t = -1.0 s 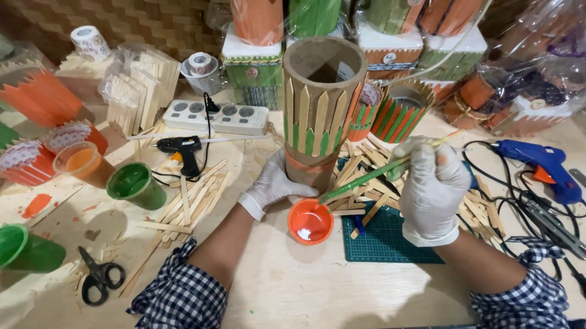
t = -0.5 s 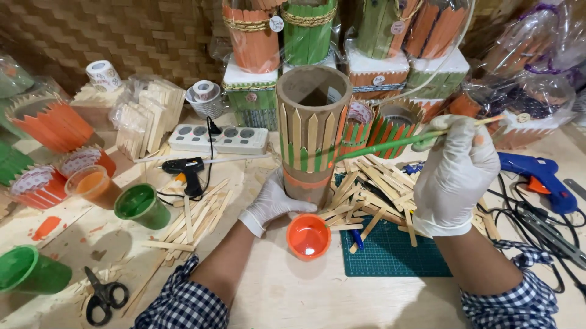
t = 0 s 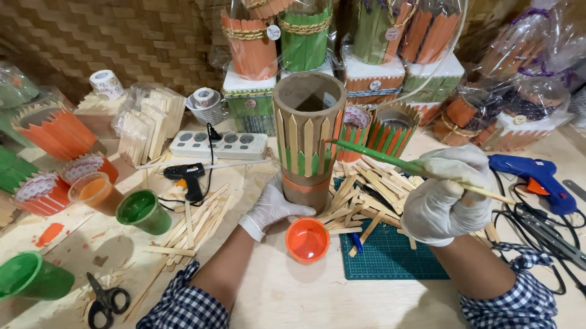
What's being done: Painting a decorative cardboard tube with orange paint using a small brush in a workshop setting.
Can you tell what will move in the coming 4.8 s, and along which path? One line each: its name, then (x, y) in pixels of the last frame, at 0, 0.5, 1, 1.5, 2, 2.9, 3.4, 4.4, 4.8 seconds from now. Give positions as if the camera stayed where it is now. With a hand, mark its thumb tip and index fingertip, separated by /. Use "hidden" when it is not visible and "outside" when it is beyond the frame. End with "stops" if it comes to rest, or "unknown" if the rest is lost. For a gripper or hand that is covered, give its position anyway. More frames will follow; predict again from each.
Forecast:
green-handled paintbrush: (419, 171) (421, 182) (393, 205) (385, 197) (382, 198) (381, 199) (381, 196) (380, 196) (385, 200)
left hand: (315, 210)/(308, 171) (314, 211)/(308, 175) (316, 213)/(308, 171) (317, 219)/(310, 174) (316, 220)/(309, 178) (312, 219)/(311, 174) (313, 211)/(304, 171) (313, 214)/(306, 171) (310, 223)/(306, 171)
right hand: (455, 186)/(477, 180) (454, 201)/(439, 177) (406, 222)/(385, 202) (400, 218)/(381, 195) (393, 215)/(376, 194) (394, 214)/(376, 197) (396, 208)/(385, 198) (396, 202)/(396, 200) (393, 213)/(376, 197)

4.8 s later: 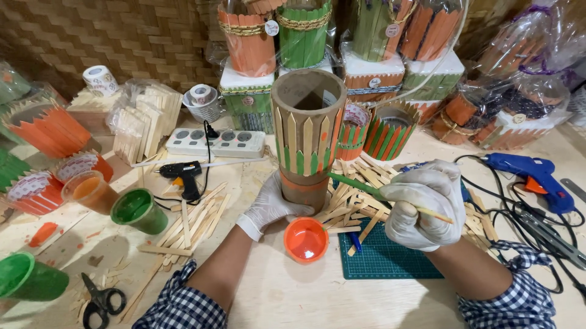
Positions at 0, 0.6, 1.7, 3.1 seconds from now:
left hand: (311, 221)/(307, 168) (319, 216)/(308, 170) (318, 214)/(307, 173) (312, 209)/(302, 170)
right hand: (397, 211)/(379, 194) (412, 218)/(388, 197) (401, 209)/(382, 192) (402, 194)/(386, 185)

